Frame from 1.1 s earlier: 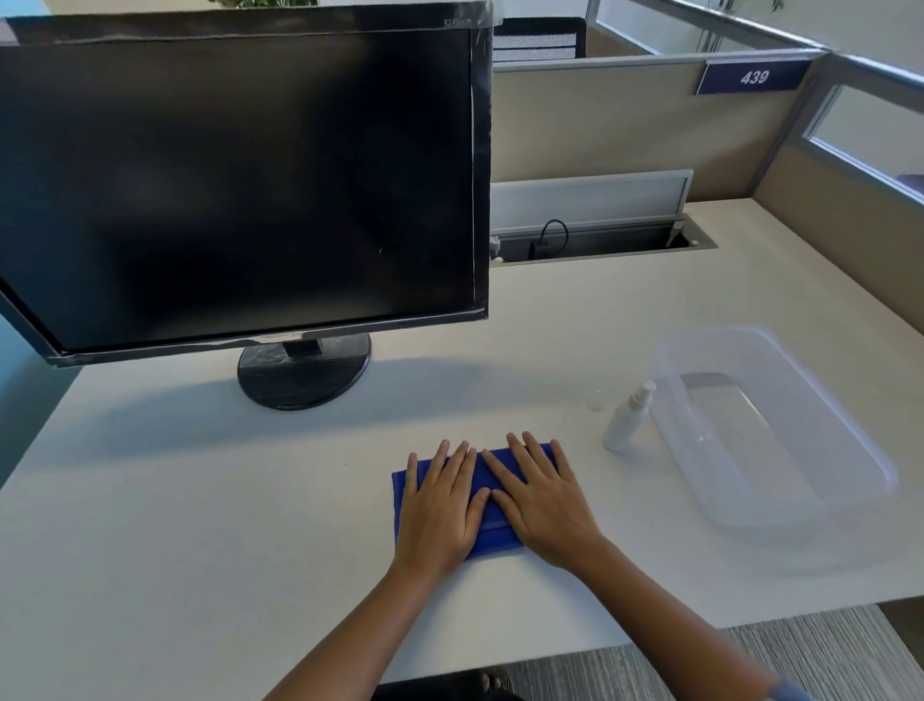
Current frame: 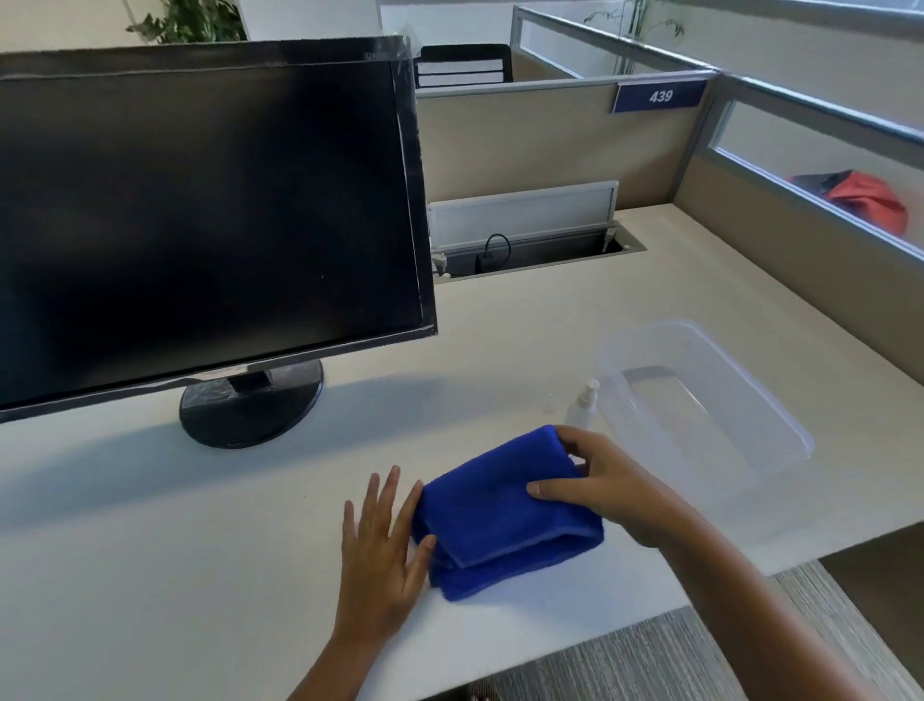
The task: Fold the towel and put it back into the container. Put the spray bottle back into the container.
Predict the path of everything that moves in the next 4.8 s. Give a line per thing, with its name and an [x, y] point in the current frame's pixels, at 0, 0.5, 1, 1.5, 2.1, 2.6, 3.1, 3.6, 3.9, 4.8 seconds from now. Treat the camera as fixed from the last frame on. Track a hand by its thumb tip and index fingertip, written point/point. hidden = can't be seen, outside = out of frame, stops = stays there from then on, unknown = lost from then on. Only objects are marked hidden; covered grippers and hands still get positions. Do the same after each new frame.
blue towel: [505, 512] [809, 378] [706, 411] [710, 434] [711, 417] stops
small clear bottle cap: [554, 399] [554, 399] [554, 399] [554, 399] hidden hidden [546, 346] [604, 350] [591, 368] [596, 382]
left hand: [428, 528]/[417, 477] [436, 532]/[422, 490] [439, 529]/[421, 502] [439, 530]/[422, 506] stops
right hand: [539, 485]/[529, 448] [838, 356]/[806, 323] [751, 399]/[745, 389] [719, 401]/[742, 357] [515, 384]/[510, 380] [539, 399]/[529, 395] [544, 354]/[550, 335] [602, 363]/[609, 359] [592, 379]/[598, 369] [579, 391]/[589, 355]

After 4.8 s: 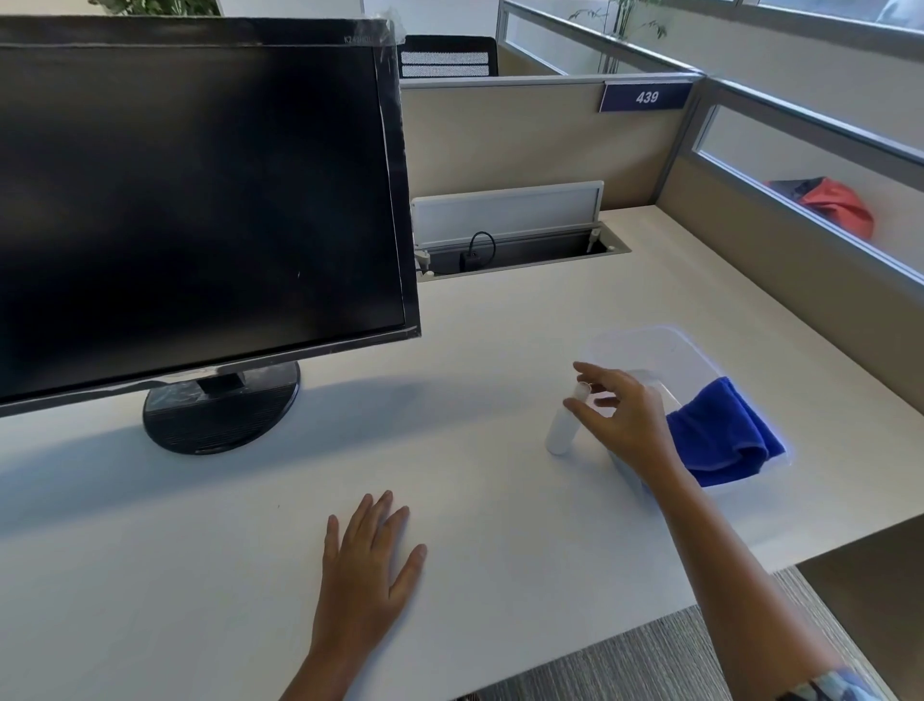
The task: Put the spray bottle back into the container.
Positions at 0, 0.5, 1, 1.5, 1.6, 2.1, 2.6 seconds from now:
small white spray bottle: [566, 423] [562, 425] [559, 425] [552, 417] [552, 418] [637, 334] [639, 374]
small clear bottle cap: [583, 389] [574, 389] [567, 388] [559, 388] [560, 388] [671, 299] [652, 351]
right hand: [566, 398]/[576, 361] [569, 375]/[545, 397] [561, 383]/[549, 410] [531, 426]/[539, 406] [536, 430]/[541, 402] [616, 346]/[635, 312] [629, 382]/[644, 365]

